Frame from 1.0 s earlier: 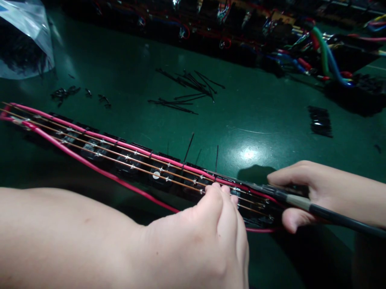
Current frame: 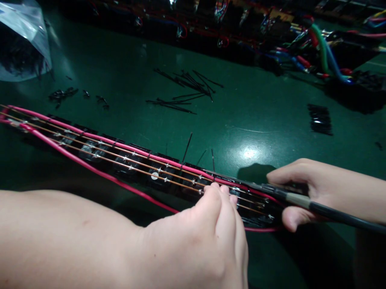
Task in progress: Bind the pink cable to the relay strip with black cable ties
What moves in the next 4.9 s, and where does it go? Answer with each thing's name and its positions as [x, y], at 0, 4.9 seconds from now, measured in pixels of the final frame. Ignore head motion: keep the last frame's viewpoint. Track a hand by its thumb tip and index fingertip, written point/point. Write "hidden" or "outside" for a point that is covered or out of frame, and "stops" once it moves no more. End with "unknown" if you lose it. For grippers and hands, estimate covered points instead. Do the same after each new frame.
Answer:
black relay strip with pink cable: [141, 165] [184, 195]
scissors with black and grey handles: [280, 194] [281, 205]
black cable tie tail: [187, 149] [215, 166]
left hand: [227, 236]/[244, 207] [214, 158]/[215, 156]
right hand: [274, 225]/[281, 207] [269, 231]/[282, 217]

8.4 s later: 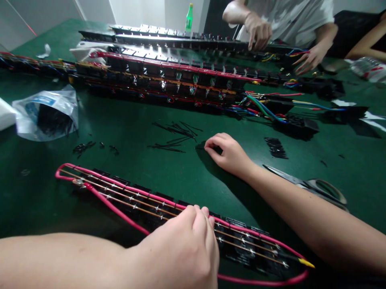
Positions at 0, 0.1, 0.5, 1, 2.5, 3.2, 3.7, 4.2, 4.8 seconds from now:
black cable tie tail: [205, 148] [203, 145] [204, 147] [205, 146] [209, 154] [214, 155] [214, 155] [211, 153] [223, 155]
black cable tie tail: [204, 149] [201, 147] [203, 149] [203, 152] [205, 154] [209, 156] [209, 156] [209, 156] [221, 156]
right hand: [206, 148]/[206, 152] [205, 146]/[202, 146] [207, 149]/[204, 150] [210, 153]/[206, 145] [213, 151]/[214, 155] [221, 174]/[225, 144] [213, 178]/[215, 145] [215, 157]/[212, 151] [225, 153]/[225, 155]

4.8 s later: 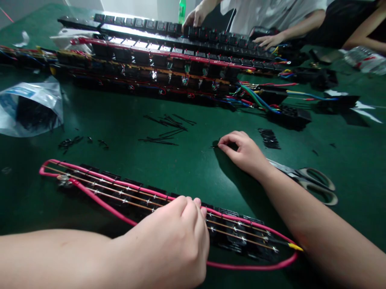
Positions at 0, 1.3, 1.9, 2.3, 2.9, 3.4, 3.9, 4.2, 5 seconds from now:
black cable tie tail: [217, 146] [275, 150] [283, 150] [282, 149] hidden hidden hidden hidden hidden
black cable tie tail: [215, 147] [274, 150] [282, 151] [281, 149] hidden hidden hidden hidden hidden
left hand: [198, 231]/[212, 214] [198, 230]/[211, 213] [196, 222]/[207, 213] [197, 216]/[207, 209] [199, 221]/[208, 212] [200, 229]/[206, 215] [201, 228]/[208, 215] [201, 226]/[209, 213] [199, 223]/[209, 212]
right hand: [219, 145]/[219, 147] [273, 149]/[273, 143] [287, 152]/[284, 153] [285, 151]/[283, 153] [260, 146]/[268, 127] [256, 143]/[265, 127] [246, 144]/[255, 126] [240, 140]/[251, 124] [247, 143]/[256, 125]

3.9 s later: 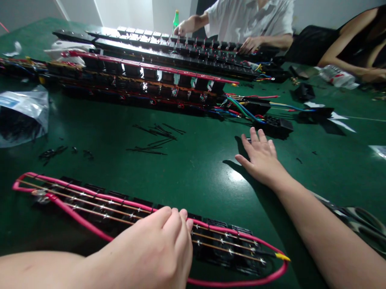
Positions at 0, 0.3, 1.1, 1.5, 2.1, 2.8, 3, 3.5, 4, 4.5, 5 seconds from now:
right hand: [233, 152]/[242, 135] [228, 148]/[238, 132] [234, 151]/[243, 133] [286, 143]/[280, 119] [272, 136]/[269, 120] [274, 143]/[266, 120] [250, 154]/[248, 135] [246, 159]/[246, 144] [263, 150]/[274, 135] [260, 155]/[276, 139] [259, 154]/[274, 140]

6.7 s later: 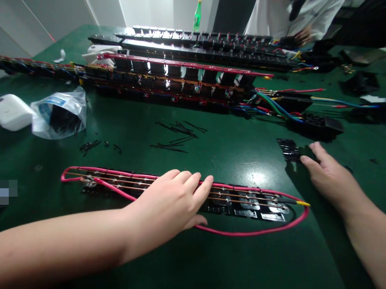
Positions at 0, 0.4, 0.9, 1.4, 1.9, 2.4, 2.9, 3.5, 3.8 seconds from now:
black relay strip with pink cable: [184, 197] [180, 191] [164, 180] [168, 179] [167, 180] [168, 180] [169, 182] [163, 186] [162, 187]
left hand: [204, 213]/[212, 178] [203, 205]/[209, 181] [187, 193]/[197, 175] [196, 209]/[193, 219] [197, 197]/[188, 204] [196, 197]/[190, 201] [202, 192]/[196, 193] [207, 195]/[206, 183] [208, 193]/[205, 183]
right hand: [300, 153]/[313, 142] [329, 165]/[306, 154] [258, 206]/[247, 176] [257, 208]/[246, 174] [261, 220]/[246, 179] [263, 213]/[245, 180] [256, 207]/[247, 186] [253, 215]/[241, 188] [252, 211]/[241, 187]

